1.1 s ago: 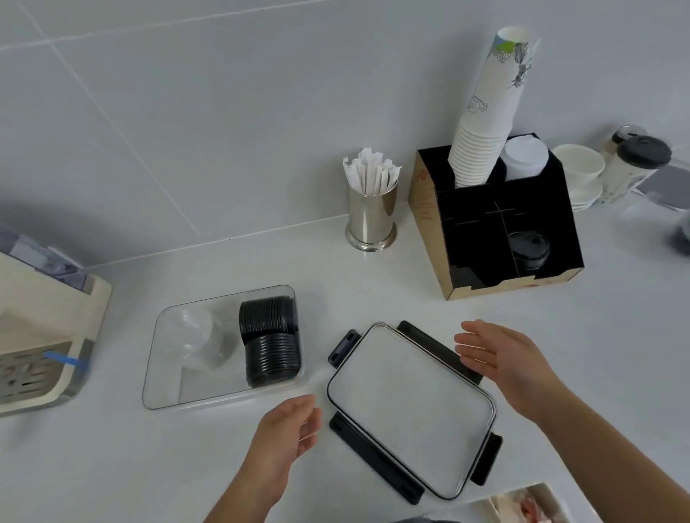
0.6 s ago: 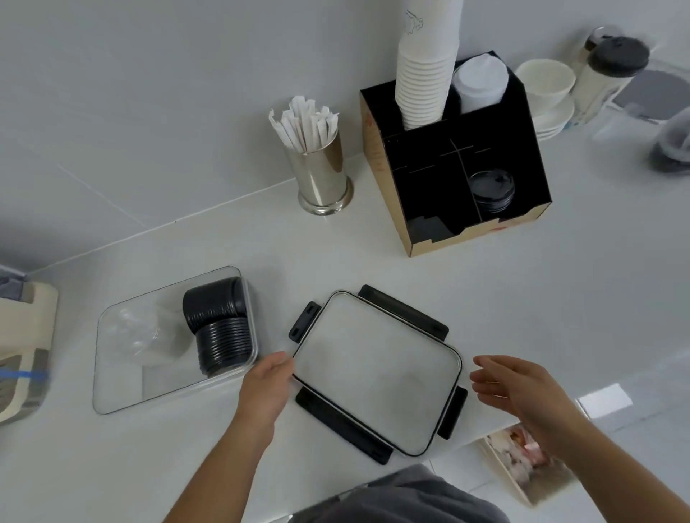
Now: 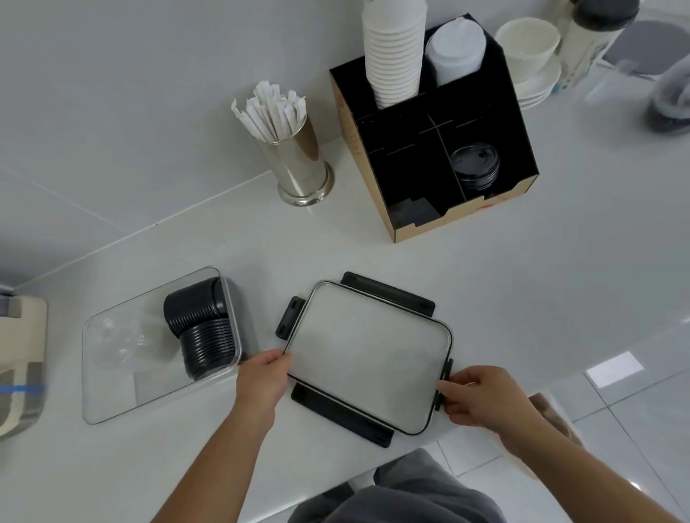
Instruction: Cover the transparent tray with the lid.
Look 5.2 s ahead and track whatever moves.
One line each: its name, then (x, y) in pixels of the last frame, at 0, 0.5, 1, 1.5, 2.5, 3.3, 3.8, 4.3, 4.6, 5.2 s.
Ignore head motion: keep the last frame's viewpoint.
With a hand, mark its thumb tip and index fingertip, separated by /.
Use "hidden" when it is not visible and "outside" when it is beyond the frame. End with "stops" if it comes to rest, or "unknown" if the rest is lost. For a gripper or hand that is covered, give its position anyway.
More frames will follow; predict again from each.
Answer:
clear rectangular lid with black clips: (368, 357) (367, 360) (363, 341) (272, 297) (21, 283) outside (27, 327) (128, 342) (152, 342) (159, 339)
left hand: (290, 356)/(290, 360) (289, 365)/(294, 362) (283, 374)/(274, 362) (175, 359)/(170, 345) outside outside outside (15, 375)/(18, 353) (57, 369)/(51, 346) (73, 359)/(68, 343)
right hand: (437, 388)/(444, 395) (461, 389)/(455, 391) (460, 341)/(449, 342) (379, 279)/(361, 280) (120, 256)/(110, 286) (99, 256)/(59, 253) (120, 267)/(80, 257) (192, 306)/(204, 270) (211, 311)/(218, 289) (208, 297)/(210, 286)

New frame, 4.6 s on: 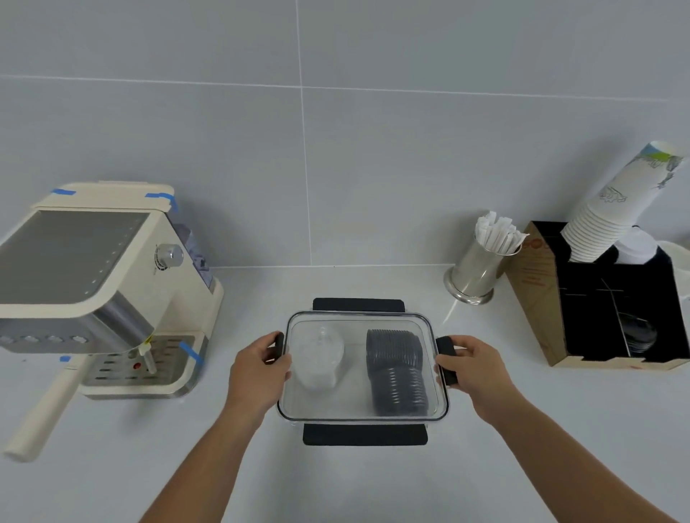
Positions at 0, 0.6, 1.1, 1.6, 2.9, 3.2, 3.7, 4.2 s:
left hand: (288, 355)/(281, 332) (291, 351)/(281, 335) (295, 355)/(282, 339) (293, 362)/(289, 352) (289, 350)/(288, 351) (288, 348)/(286, 353) (294, 352)/(279, 341) (353, 432)/(350, 371)
right hand: (437, 361)/(440, 344) (425, 347)/(428, 339) (427, 352)/(428, 343) (428, 355)/(429, 343) (431, 348)/(429, 342) (432, 350)/(426, 352) (423, 349)/(417, 355) (395, 332)/(388, 317)

